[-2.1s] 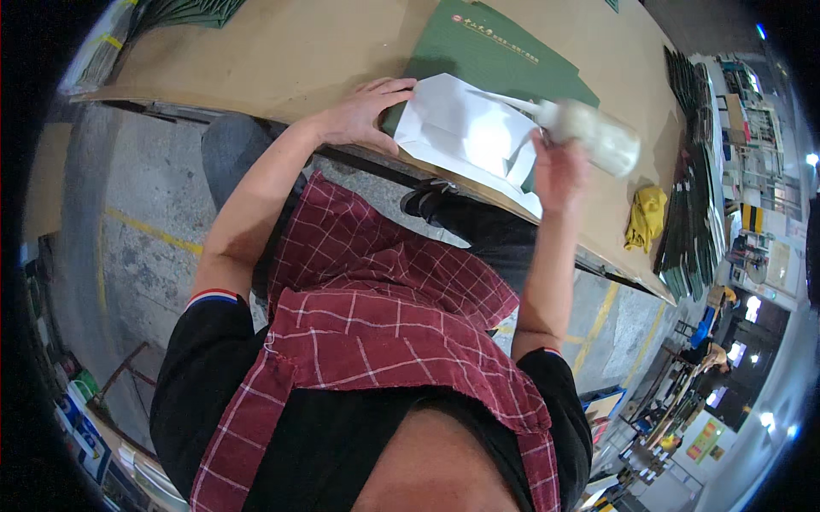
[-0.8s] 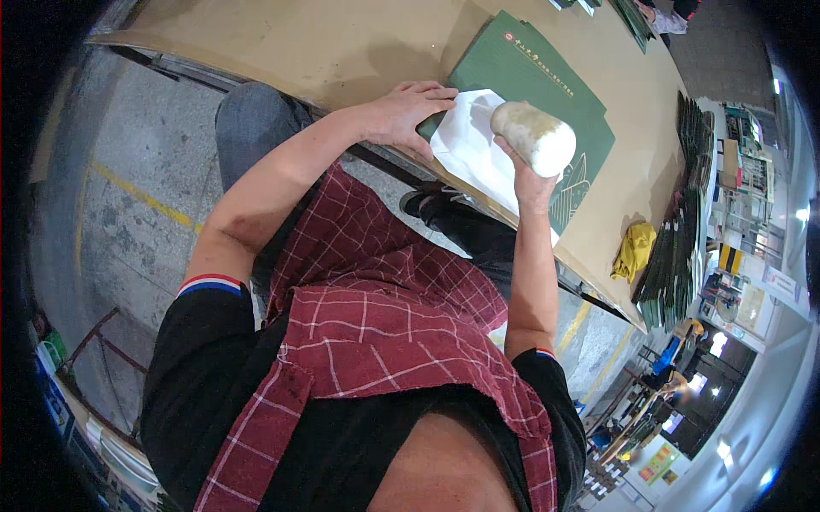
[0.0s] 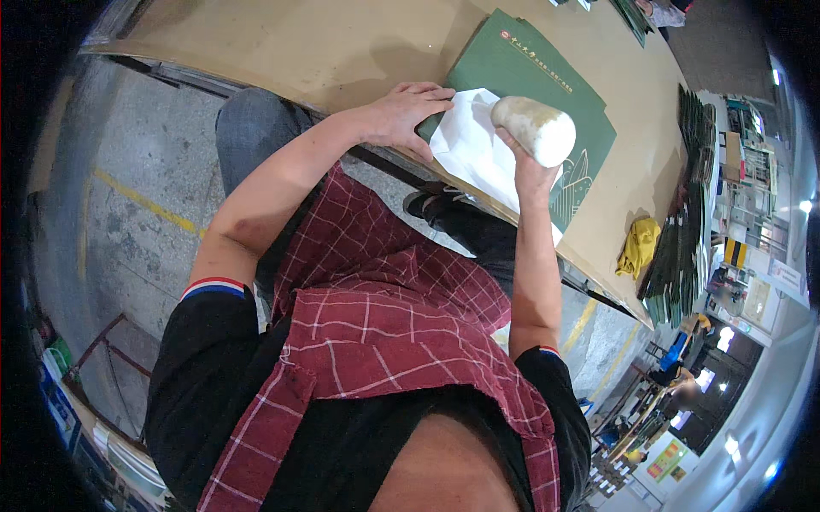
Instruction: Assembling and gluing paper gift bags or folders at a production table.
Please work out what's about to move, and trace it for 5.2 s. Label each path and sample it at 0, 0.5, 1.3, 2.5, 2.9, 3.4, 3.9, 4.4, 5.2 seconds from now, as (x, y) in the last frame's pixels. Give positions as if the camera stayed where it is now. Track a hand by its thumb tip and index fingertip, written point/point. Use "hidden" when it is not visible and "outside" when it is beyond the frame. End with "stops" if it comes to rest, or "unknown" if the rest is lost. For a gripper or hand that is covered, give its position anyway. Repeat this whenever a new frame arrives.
white glue squeeze bottle: (533, 129) (618, 222) (602, 212) (523, 142) (515, 139) (522, 150) (527, 165) (531, 179) (558, 214)
green paper bag with folded white base: (502, 105) (514, 116) (512, 121) (514, 118) (512, 118) (510, 118) (507, 121) (504, 125) (505, 132)
right hand: (495, 134)/(525, 112) (615, 219)/(613, 203) (581, 202)/(601, 197) (496, 145)/(509, 132) (483, 144)/(495, 131) (486, 157)/(502, 141) (492, 170)/(512, 154) (499, 186)/(516, 171) (532, 215)/(550, 201)

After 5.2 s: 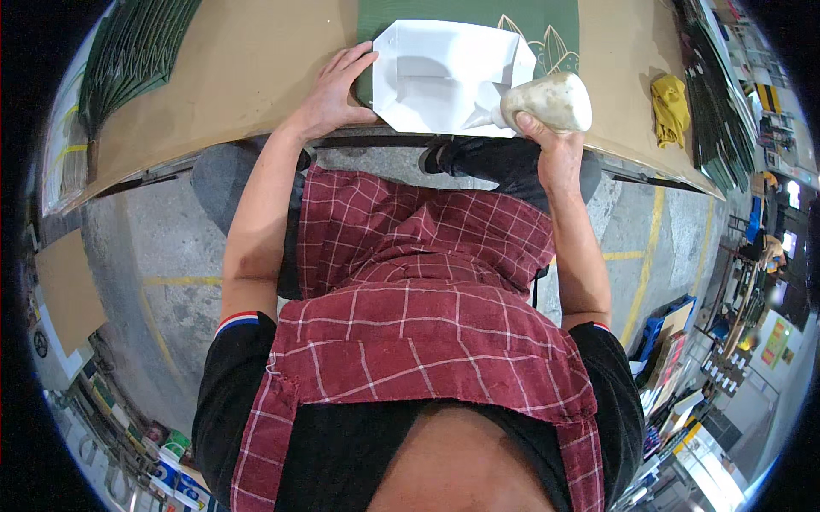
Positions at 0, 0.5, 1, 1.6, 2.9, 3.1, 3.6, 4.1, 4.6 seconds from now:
white glue squeeze bottle: (547, 104) (573, 118) (589, 126) (608, 137) (605, 131) (602, 132) (604, 132) (592, 137) (568, 127)
right hand: (518, 117)/(533, 94) (549, 126)/(564, 107) (565, 129)/(579, 114) (595, 129)/(599, 125) (590, 125)/(599, 119) (586, 126)/(594, 120) (587, 126)/(594, 118) (574, 134)/(583, 126) (548, 122)/(554, 110)

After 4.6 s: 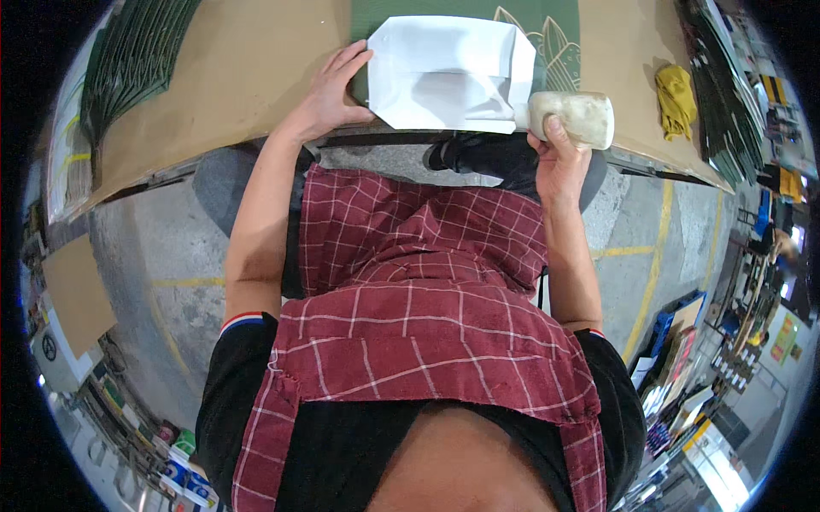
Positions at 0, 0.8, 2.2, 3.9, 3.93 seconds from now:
white glue squeeze bottle: (569, 119) (523, 102) (646, 114) stops
left hand: (367, 114)/(369, 52) (364, 115)/(362, 54) (362, 117)/(361, 49) (390, 78)/(373, 60) (391, 77)/(374, 58)
right hand: (548, 115)/(554, 102) (481, 114)/(505, 93) (522, 75)/(521, 51) (507, 93)/(512, 76) (504, 92)/(511, 75)

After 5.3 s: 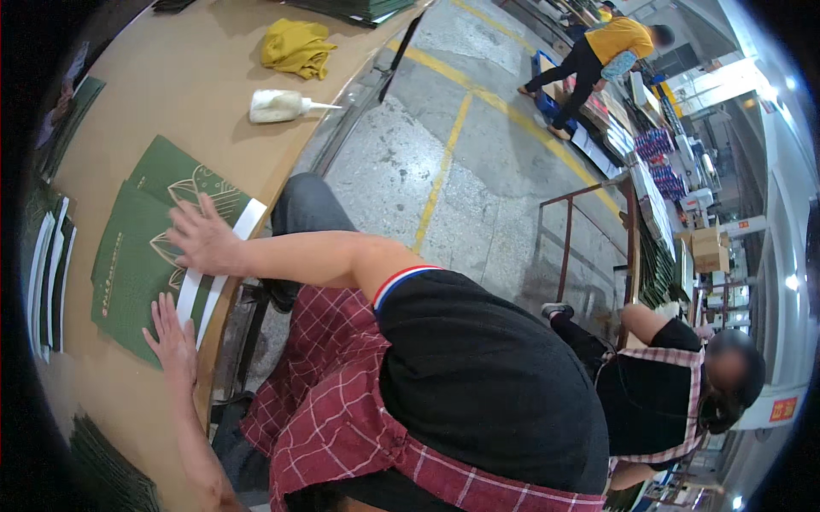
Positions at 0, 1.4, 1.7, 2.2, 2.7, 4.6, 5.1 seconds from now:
green paper bag with folded white base: (160, 271) (115, 353) (115, 411) (141, 491) (156, 503) stops
green paper bag with white strip: (192, 186) (192, 186) (192, 186) (192, 186) (192, 186) (190, 224) (189, 252)
left hand: (188, 324)/(170, 296) (115, 432)/(94, 424) (115, 448)/(98, 440) (106, 445)/(96, 443) (133, 463)/(123, 478) (197, 342)/(149, 331) (233, 352)/(196, 339)
right hand: (179, 264)/(171, 234) (169, 276)/(162, 240) (156, 338)/(141, 309) (129, 451)/(125, 445) (76, 345)/(83, 341) (119, 220)/(121, 205) (96, 217)/(106, 200)

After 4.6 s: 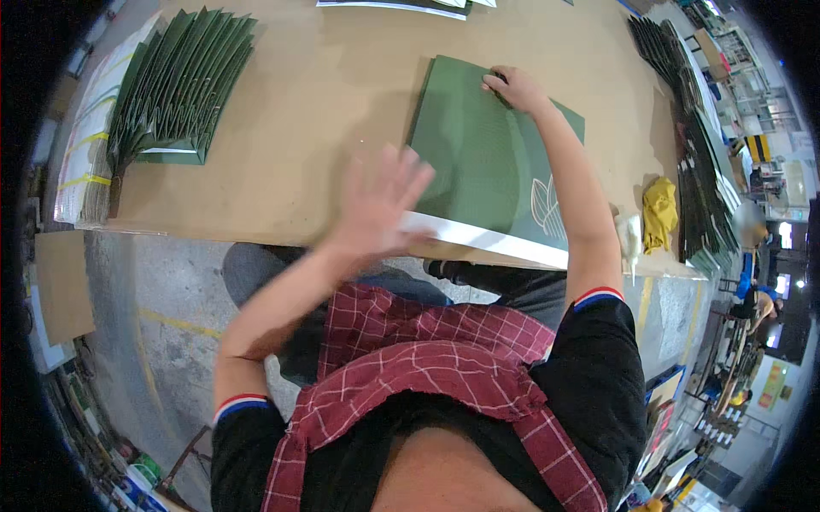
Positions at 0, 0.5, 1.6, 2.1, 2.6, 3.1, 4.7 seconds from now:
green paper bag with white strip: (493, 160) (497, 220) (572, 114) (597, 147) (452, 242) (454, 222) (460, 206)
green paper bag with white strip: hidden hidden (436, 126) (551, 162) stops
left hand: (423, 221)/(417, 158) (424, 263)/(437, 227) (433, 13)/outside (455, 115)/(528, 68) (402, 262)/(410, 236) (407, 288)/(397, 241) (430, 232)/(435, 190)
right hand: (485, 79)/(491, 74) (500, 60)/(509, 65) unknown

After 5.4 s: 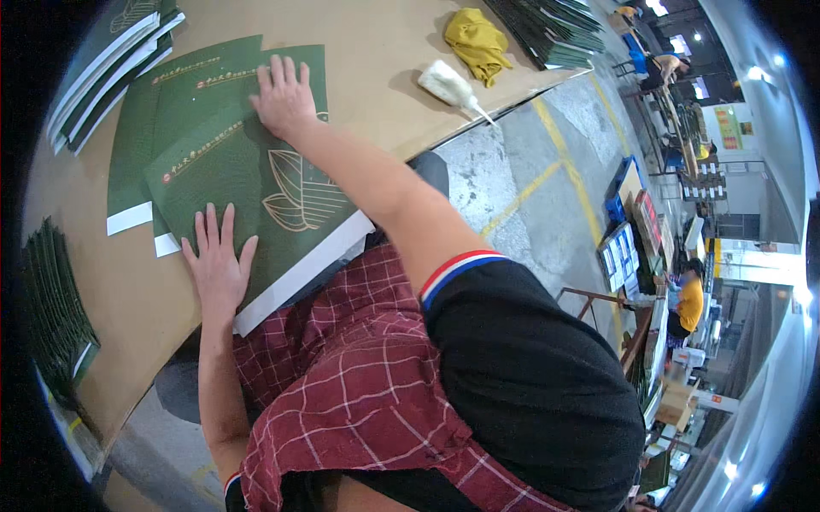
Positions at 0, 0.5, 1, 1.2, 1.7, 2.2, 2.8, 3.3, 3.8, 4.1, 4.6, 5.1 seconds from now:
green paper bag with white strip: (256, 205) (261, 206) (255, 200) (253, 200) (254, 205) (241, 192) (237, 171) (232, 183) (214, 170) (239, 164) (257, 138) (253, 147)
left hand: (248, 242)/(226, 207) (254, 242)/(231, 207) (252, 235)/(230, 203) (243, 259)/(233, 227) (233, 310)/(234, 284) (239, 281)/(204, 259) (303, 186)/(291, 150) (261, 239)/(269, 202) (218, 240)/(213, 200) (217, 261)/(189, 257) (236, 250)/(226, 246) (245, 270)/(244, 254)
right hand: (260, 102)/(271, 80) (306, 192)/(295, 153) (326, 214)/(297, 193) (368, 218)/(331, 212) (364, 198)/(335, 197) (343, 185)/(334, 170) (318, 175)/(328, 162) (281, 168)/(270, 145) (269, 174)/(257, 144) (301, 204)/(273, 193) (251, 231)/(236, 224) (246, 254)/(237, 236)

